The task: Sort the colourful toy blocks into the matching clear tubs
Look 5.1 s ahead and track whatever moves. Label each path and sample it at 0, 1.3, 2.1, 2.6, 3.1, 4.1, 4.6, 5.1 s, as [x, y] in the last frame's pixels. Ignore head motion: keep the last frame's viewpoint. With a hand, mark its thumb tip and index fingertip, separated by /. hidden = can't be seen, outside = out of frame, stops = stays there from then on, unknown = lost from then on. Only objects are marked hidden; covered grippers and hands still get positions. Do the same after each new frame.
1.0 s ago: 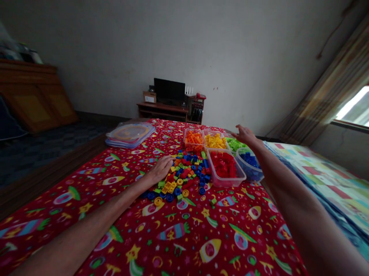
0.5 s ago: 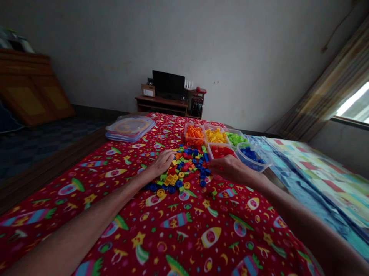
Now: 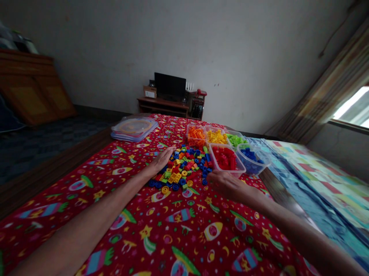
green square block: hidden hidden hidden hidden hidden hidden [173, 162] [181, 152]
left hand: [174, 149]/[177, 148] [172, 148]/[176, 149] [172, 149]/[176, 149] [173, 150]/[176, 150] [172, 150]/[176, 150] [165, 176]/[169, 174] [171, 164]/[174, 164] [180, 156]/[184, 151]
right hand: [213, 184]/[210, 188] [182, 162]/[178, 160] [187, 157]/[180, 153] [215, 136]/[213, 135] unknown

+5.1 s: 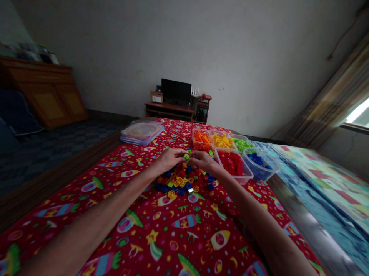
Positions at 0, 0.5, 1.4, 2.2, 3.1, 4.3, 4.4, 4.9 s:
left hand: [186, 160]/[190, 155] [188, 160]/[192, 152] [177, 156]/[180, 153] [187, 162]/[191, 163] [183, 175]/[186, 175] [188, 163]/[185, 168] [188, 164]/[185, 168] [182, 175]/[184, 174]
right hand: [190, 160]/[187, 162] [188, 157]/[191, 165] [219, 141]/[216, 144] [200, 165]/[199, 167] [197, 170]/[192, 169] [193, 164]/[193, 164] [193, 164]/[194, 165] [195, 164]/[192, 160]

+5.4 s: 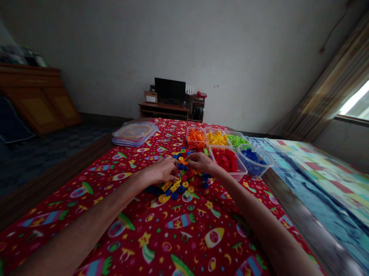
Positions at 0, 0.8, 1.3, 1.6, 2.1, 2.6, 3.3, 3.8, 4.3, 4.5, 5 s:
small green block: [206, 151] [206, 151] [206, 151] [206, 151] [206, 151] [206, 151] [206, 151] [205, 148] [204, 145] [203, 144] hidden
left hand: [176, 179]/[174, 178] [184, 159]/[177, 167] [175, 155]/[173, 158] [167, 155]/[170, 157] [167, 156]/[170, 158] [167, 156]/[170, 158] [169, 156]/[172, 151] [169, 156]/[172, 152] stops
right hand: [188, 163]/[184, 163] [185, 166]/[180, 163] [186, 170]/[186, 170] [183, 175]/[185, 173] [208, 150]/[208, 153] [223, 130]/[222, 130] [179, 165]/[178, 159] [195, 154]/[192, 154] [194, 154]/[188, 152] [203, 146]/[200, 147] [236, 124]/[237, 122]

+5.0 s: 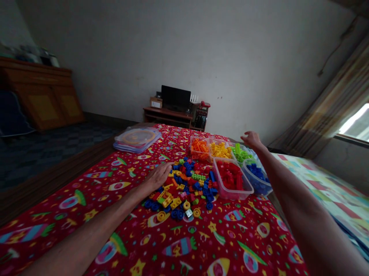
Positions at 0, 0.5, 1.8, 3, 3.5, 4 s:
long green block: [198, 177] [198, 177] [196, 165] hidden hidden hidden
right hand: [242, 137]/[243, 135] [235, 145]/[230, 144] [199, 168]/[197, 165] unknown

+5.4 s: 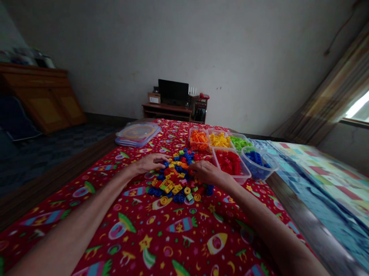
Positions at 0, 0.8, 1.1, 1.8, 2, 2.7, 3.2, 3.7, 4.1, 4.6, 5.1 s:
blue studded block: hidden [188, 157] [248, 138] hidden hidden hidden hidden hidden hidden hidden hidden
blue block: hidden hidden hidden hidden hidden [191, 163] [241, 139] hidden hidden hidden hidden
small blue block: hidden hidden hidden [167, 161] [168, 161] [186, 153] hidden hidden hidden hidden hidden
blue block: hidden hidden hidden hidden hidden hidden hidden hidden hidden [184, 165] [192, 156]
left hand: [168, 168]/[169, 165] [185, 155]/[185, 162] [167, 160]/[167, 162] [169, 164]/[167, 165] [169, 164]/[170, 163] [190, 166]/[186, 163] [173, 164]/[171, 165] [215, 209]/[223, 203] [198, 183]/[202, 175] [186, 168]/[190, 164] [194, 160]/[191, 149]
right hand: [196, 173]/[190, 172] [195, 159]/[191, 153] [245, 141]/[243, 137] [211, 160]/[211, 164] [202, 173]/[199, 172] [188, 171]/[187, 162] [240, 141]/[240, 139] [239, 141]/[237, 141] [219, 151]/[216, 154] [211, 158]/[209, 162] [199, 162]/[198, 162]

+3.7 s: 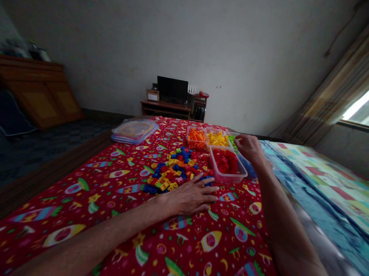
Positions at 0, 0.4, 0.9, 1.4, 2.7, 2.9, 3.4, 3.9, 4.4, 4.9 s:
blue block: hidden hidden [180, 163] [188, 155] [186, 155] hidden hidden hidden hidden hidden
left hand: [210, 208]/[219, 202] [194, 181]/[198, 174] [182, 166]/[186, 162] [190, 158]/[188, 147] [189, 161]/[187, 153] [186, 161]/[187, 160] [181, 173]/[187, 169] [183, 174]/[183, 173] [190, 159]/[186, 166] [191, 161]/[187, 169]
right hand: [236, 140]/[235, 140] [216, 149]/[213, 152] [207, 156]/[206, 161] [196, 160]/[194, 160] [188, 166]/[186, 166] [196, 160]/[196, 161] [241, 139]/[244, 142] [261, 141]/[259, 140] [198, 159]/[194, 156] [192, 165]/[192, 162]

